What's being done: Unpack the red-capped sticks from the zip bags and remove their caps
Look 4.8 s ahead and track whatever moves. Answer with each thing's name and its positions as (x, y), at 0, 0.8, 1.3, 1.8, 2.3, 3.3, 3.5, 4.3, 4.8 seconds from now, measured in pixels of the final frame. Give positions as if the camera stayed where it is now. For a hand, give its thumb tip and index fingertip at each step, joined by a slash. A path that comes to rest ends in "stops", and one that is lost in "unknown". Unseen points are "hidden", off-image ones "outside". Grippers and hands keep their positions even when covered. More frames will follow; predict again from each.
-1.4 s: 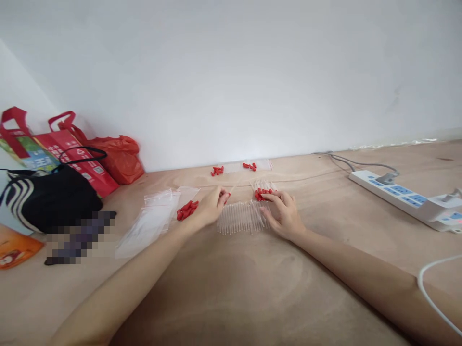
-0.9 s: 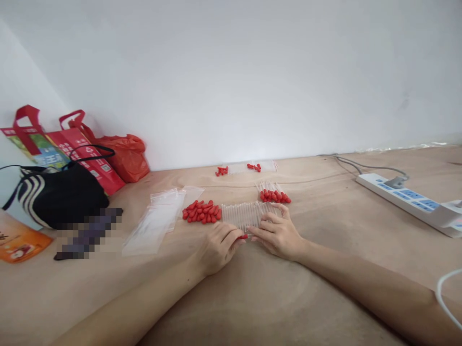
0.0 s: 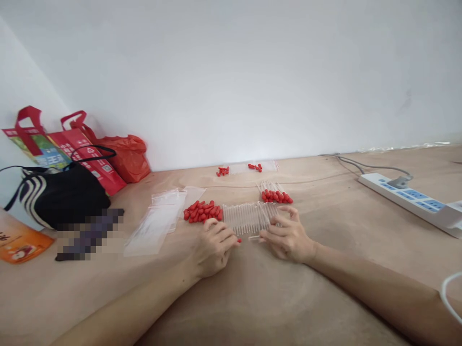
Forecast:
clear stick: (256, 238) (273, 219) hidden hidden hidden hidden hidden hidden hidden
red cap: (239, 240) (196, 196) (198, 202) hidden hidden hidden hidden hidden hidden
clear stick: hidden hidden hidden (261, 187) (258, 183) (258, 237) (259, 240) (268, 219) hidden
red cap: hidden hidden hidden (263, 194) (251, 189) (249, 238) (249, 242) (218, 218) (197, 205)
left hand: (235, 240)/(232, 245) (200, 195)/(200, 189) (208, 196)/(206, 193) (264, 198)/(255, 197) (254, 192)/(250, 198) (247, 239)/(248, 239) (245, 243)/(245, 247) (215, 221)/(222, 211) (208, 206)/(202, 204)
right hand: (265, 236)/(264, 235) (276, 212)/(269, 209) (263, 223)/(265, 208) (272, 216)/(270, 207) (284, 203)/(280, 202) (262, 236)/(260, 234) (265, 239)/(263, 238) (270, 214)/(264, 211) (251, 226)/(255, 216)

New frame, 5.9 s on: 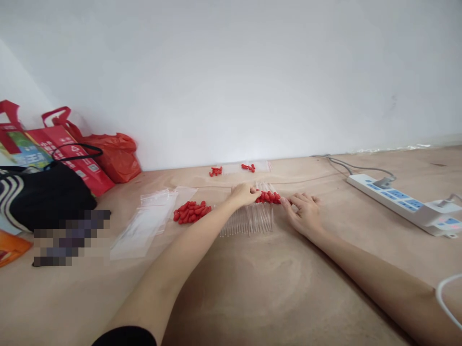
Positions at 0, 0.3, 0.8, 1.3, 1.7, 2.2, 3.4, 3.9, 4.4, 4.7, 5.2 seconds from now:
clear stick: (258, 189) (250, 204) (248, 230) (245, 240) (262, 224) (280, 211) hidden hidden hidden hidden hidden
red cap: (257, 198) (237, 211) (234, 233) (236, 241) (217, 233) (223, 216) hidden hidden hidden hidden hidden
clear stick: hidden hidden hidden hidden hidden hidden (256, 189) (223, 201) (232, 206) (243, 214) (243, 225)
red cap: hidden hidden hidden hidden hidden hidden (256, 197) (207, 211) (214, 216) (224, 218) (233, 224)
red cap: hidden hidden hidden hidden hidden hidden (283, 202) (237, 209) (282, 209) (273, 203) (283, 213)
left hand: (261, 192)/(254, 199) (237, 212)/(233, 213) (230, 236)/(229, 234) (234, 242)/(233, 245) (212, 234)/(219, 231) (227, 219)/(225, 217) (255, 193)/(256, 193) (201, 220)/(203, 216) (212, 221)/(211, 214) (220, 223)/(226, 217) (233, 225)/(234, 224)
right hand: (284, 200)/(284, 207) (269, 214)/(268, 199) (253, 229)/(247, 222) (253, 239)/(250, 239) (271, 225)/(265, 225) (285, 216)/(279, 214) (281, 207)/(278, 206) (239, 213)/(244, 211) (283, 212)/(284, 212) (273, 209)/(271, 204) (249, 225)/(246, 224)

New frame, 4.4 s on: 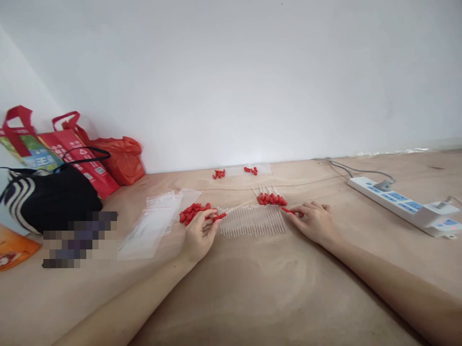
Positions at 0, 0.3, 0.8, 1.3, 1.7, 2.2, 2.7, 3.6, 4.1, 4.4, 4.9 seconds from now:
clear stick: (238, 208) (249, 215) (248, 226) (250, 233) (262, 220) (253, 218) hidden hidden hidden hidden hidden
red cap: (220, 217) (230, 219) (239, 225) (241, 235) (219, 231) (213, 218) (180, 209) hidden hidden hidden hidden
red cap: (287, 210) (278, 204) (288, 214) stops
clear stick: hidden hidden hidden hidden hidden hidden hidden hidden hidden (271, 190) (251, 216)
red cap: hidden hidden hidden hidden hidden hidden hidden hidden hidden (270, 199) (237, 219)
left hand: (218, 222)/(218, 215) (226, 223)/(232, 218) (239, 226)/(239, 224) (239, 234)/(238, 237) (215, 231)/(218, 231) (212, 222)/(216, 212) (187, 212)/(186, 209) (211, 207)/(210, 207) (275, 202)/(272, 193) (272, 196)/(276, 195) (231, 222)/(236, 217)
right hand: (287, 213)/(288, 214) (278, 210)/(275, 205) (254, 226)/(251, 225) (256, 234)/(255, 233) (272, 221)/(269, 220) (252, 219)/(251, 216) (257, 216)/(258, 211) (281, 194)/(280, 196) (289, 190)/(287, 197) (288, 189)/(286, 196) (257, 216)/(251, 210)

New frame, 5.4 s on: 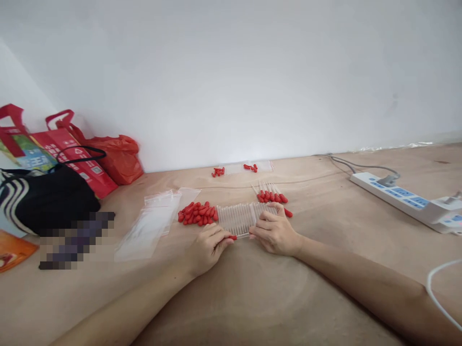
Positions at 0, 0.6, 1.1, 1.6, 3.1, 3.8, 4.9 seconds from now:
clear stick: (244, 235) (262, 217) (265, 217) hidden hidden hidden hidden
red cap: (232, 237) (206, 233) (194, 228) (196, 228) hidden hidden hidden
clear stick: hidden hidden hidden hidden (243, 225) (247, 234) (232, 222)
red cap: hidden hidden hidden hidden (255, 222) (258, 233) (287, 198)
left hand: (232, 240)/(233, 240) (202, 235)/(207, 233) (191, 232)/(193, 227) (196, 234)/(200, 228) (239, 226)/(240, 226) (236, 231)/(234, 234) (232, 226)/(235, 220)
right hand: (251, 233)/(252, 233) (269, 218)/(267, 219) (265, 212)/(261, 209) (265, 209)/(266, 204) (260, 225)/(255, 223) (264, 231)/(265, 234) (288, 195)/(290, 197)

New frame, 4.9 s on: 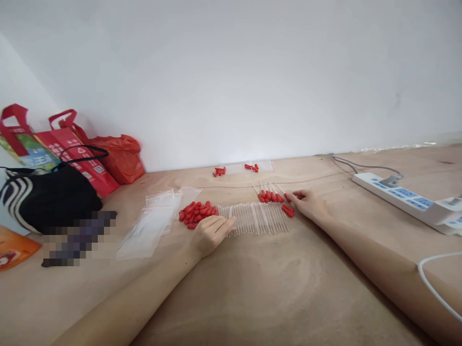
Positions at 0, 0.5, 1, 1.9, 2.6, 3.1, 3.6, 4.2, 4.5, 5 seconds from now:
clear stick: hidden (285, 188) (244, 226) (244, 235) (223, 211) (227, 220) hidden hidden hidden hidden
red cap: hidden (291, 193) (259, 224) (253, 235) (284, 199) (291, 204) (292, 207) hidden hidden hidden
clear stick: hidden hidden hidden hidden hidden hidden hidden (274, 189) (276, 186) (240, 226)
red cap: hidden hidden hidden hidden hidden hidden hidden (279, 197) (282, 191) (251, 226)
left hand: (233, 226)/(236, 220) (238, 237)/(239, 222) (237, 228)/(240, 217) (238, 233)/(239, 236) (218, 222)/(225, 213) (228, 224)/(231, 220) (236, 240)/(236, 223) (230, 235)/(230, 222) (229, 234)/(230, 222) (235, 228)/(240, 221)
right hand: (289, 195)/(291, 197) (292, 192)/(293, 198) (263, 224)/(260, 224) (258, 236)/(259, 238) (283, 202)/(279, 199) (292, 201)/(293, 205) (291, 199)/(291, 206) (277, 200)/(282, 199) (284, 191)/(284, 195) (258, 227)/(253, 225)

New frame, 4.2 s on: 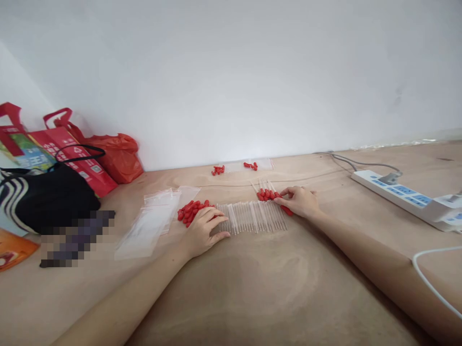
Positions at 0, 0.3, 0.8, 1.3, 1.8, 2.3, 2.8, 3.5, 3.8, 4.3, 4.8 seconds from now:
clear stick: (273, 187) (275, 184) (239, 224) (240, 233) (223, 218) (218, 211) hidden hidden hidden hidden hidden
red cap: (278, 195) (281, 190) (250, 224) (248, 232) (267, 208) (286, 198) (288, 202) hidden hidden hidden hidden
clear stick: hidden hidden hidden hidden hidden hidden hidden (270, 186) (244, 227) (242, 234) (224, 220)
red cap: hidden hidden hidden hidden hidden hidden hidden (274, 193) (257, 227) (251, 232) (265, 221)
left hand: (229, 233)/(229, 221) (228, 233)/(229, 221) (234, 227)/(239, 220) (237, 231)/(238, 232) (214, 223)/(220, 218) (216, 213)/(222, 206) (230, 229)/(231, 217) (226, 224)/(227, 210) (237, 229)/(242, 223) (235, 231)/(238, 235) (218, 222)/(223, 221)
right hand: (276, 198)/(281, 197) (283, 189)/(283, 193) (257, 226)/(252, 224) (252, 233)/(249, 233) (272, 210)/(267, 205) (286, 199)/(289, 200) (282, 193)/(287, 196) (275, 194)/(278, 197) (256, 228)/(260, 229) (255, 231)/(253, 232) (269, 220)/(264, 219)

